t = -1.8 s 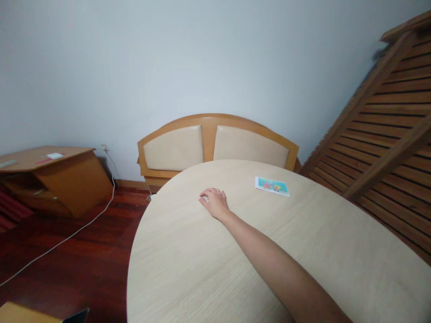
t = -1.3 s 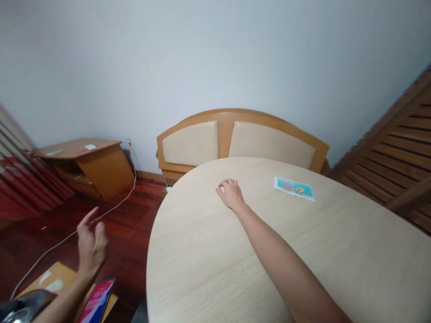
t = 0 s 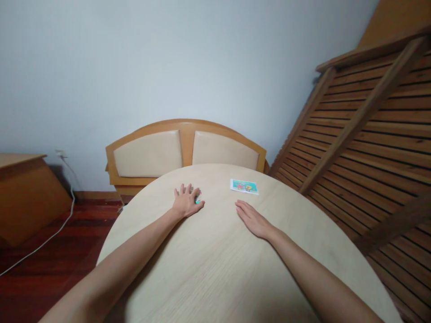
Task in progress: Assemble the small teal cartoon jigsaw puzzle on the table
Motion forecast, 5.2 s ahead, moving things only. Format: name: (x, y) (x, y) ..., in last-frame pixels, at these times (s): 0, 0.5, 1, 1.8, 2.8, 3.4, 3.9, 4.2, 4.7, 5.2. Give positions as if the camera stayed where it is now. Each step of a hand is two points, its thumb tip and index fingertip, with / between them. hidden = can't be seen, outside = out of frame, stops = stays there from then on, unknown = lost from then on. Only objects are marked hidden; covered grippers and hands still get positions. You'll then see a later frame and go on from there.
pile of teal jigsaw pieces: (197, 200) (197, 200) (197, 200) (186, 199) (225, 216) (234, 232) stops
left hand: (206, 203)/(201, 190) (229, 220)/(228, 206) (228, 220)/(228, 207) (214, 202)/(211, 194) (233, 225)/(236, 215) (228, 217)/(232, 215) (226, 221)/(231, 218) (225, 222)/(228, 218) (223, 224)/(223, 223) (221, 217)/(220, 221)
right hand: (236, 209)/(233, 204) (236, 220)/(237, 206) (236, 221)/(238, 207) (236, 221)/(238, 207) (242, 216)/(237, 208) (243, 219)/(236, 218) (241, 223)/(238, 223) (242, 223)/(241, 225) (240, 221)/(239, 223) (246, 217)/(245, 222)

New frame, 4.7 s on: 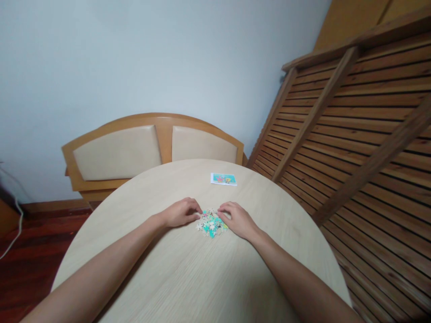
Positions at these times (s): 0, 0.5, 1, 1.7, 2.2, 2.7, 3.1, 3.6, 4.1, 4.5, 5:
left hand: (202, 217)/(202, 216) (200, 211)/(200, 215) (198, 209)/(196, 212) (202, 222)/(203, 219) (202, 221)/(200, 220) (203, 220)/(199, 220) (203, 214)/(198, 215) (201, 217)/(199, 219) (205, 221)/(205, 220) (203, 220)/(202, 221) (196, 220)/(194, 222)
right hand: (219, 212)/(218, 214) (224, 207)/(224, 213) (227, 209)/(228, 211) (225, 209)/(227, 211) (237, 209)/(237, 213) (223, 220)/(222, 218) (224, 220)/(224, 220) (230, 216)/(230, 219) (238, 217)/(235, 220) (224, 219)/(223, 222) (229, 215)/(228, 218)

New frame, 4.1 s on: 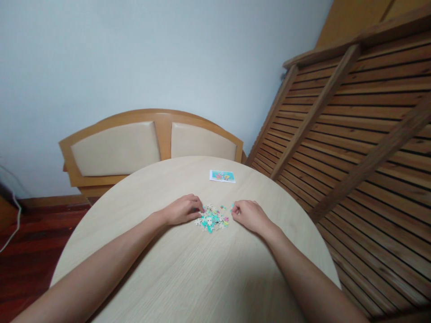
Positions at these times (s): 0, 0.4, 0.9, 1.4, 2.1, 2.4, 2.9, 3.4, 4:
left hand: (204, 216)/(204, 215) (202, 215)/(201, 216) (195, 215)/(193, 217) (196, 219)/(192, 219) (202, 227)/(201, 222) (203, 219)/(199, 220) (203, 217)/(200, 218) (202, 219)/(200, 221) (208, 227)/(210, 223)
right hand: (236, 212)/(234, 216) (222, 214)/(221, 217) (227, 210)/(227, 214) (230, 214)/(229, 216) (219, 223)/(218, 220) (221, 221)/(219, 220) (231, 206)/(231, 207) (230, 206)/(228, 207) (220, 222)/(218, 220)

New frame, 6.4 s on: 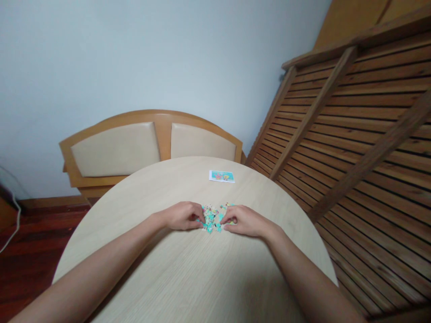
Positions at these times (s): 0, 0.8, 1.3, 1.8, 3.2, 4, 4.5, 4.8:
teal jigsaw piece: hidden hidden (206, 230) (210, 239) (195, 238) stops
teal jigsaw piece: hidden hidden hidden hidden hidden (205, 237) (207, 243) (205, 250)
left hand: (203, 227)/(204, 227) (205, 228)/(205, 229) (204, 228)/(206, 231) (206, 239)/(208, 244) (200, 232)/(206, 230) (203, 233)/(201, 237) (206, 212)/(208, 207) (209, 215)/(212, 210)
right hand: (226, 228)/(220, 226) (230, 233)/(227, 235) (220, 231)/(217, 226) (219, 221)/(217, 221) (222, 223)/(218, 224) (206, 246)/(206, 238) (208, 246)/(209, 241) (214, 249)/(211, 253)

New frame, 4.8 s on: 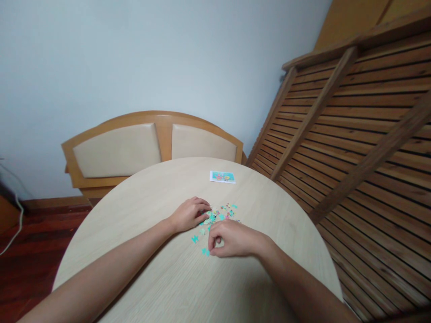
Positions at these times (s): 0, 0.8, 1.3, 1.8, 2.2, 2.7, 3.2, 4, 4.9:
left hand: (209, 216)/(213, 211) (204, 209)/(205, 209) (201, 207)/(203, 207) (209, 215)/(211, 216) (198, 204)/(200, 206) (186, 198)/(185, 202) (207, 213)/(207, 211) (207, 210)/(206, 212) (193, 199)/(194, 201)
right hand: (215, 251)/(211, 254) (217, 219)/(215, 215) (224, 216)/(221, 214) (222, 216)/(219, 216) (222, 214)/(218, 215) (223, 210)/(219, 210) (221, 206)/(217, 205) (217, 209)/(216, 210) (213, 217)/(207, 210)

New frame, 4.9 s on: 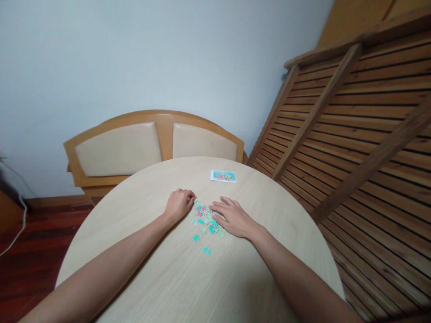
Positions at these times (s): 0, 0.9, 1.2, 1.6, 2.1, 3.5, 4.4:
left hand: (194, 198)/(195, 199) (204, 207)/(205, 206) (204, 207)/(205, 207) (205, 206)/(204, 206) (202, 202)/(203, 205) (211, 222)/(217, 213) (213, 229)/(214, 206)
right hand: (215, 216)/(208, 209) (215, 214)/(212, 203) (208, 223)/(202, 218) (210, 224)/(204, 216) (229, 203)/(226, 200) (222, 221)/(219, 218) (222, 215)/(219, 200)

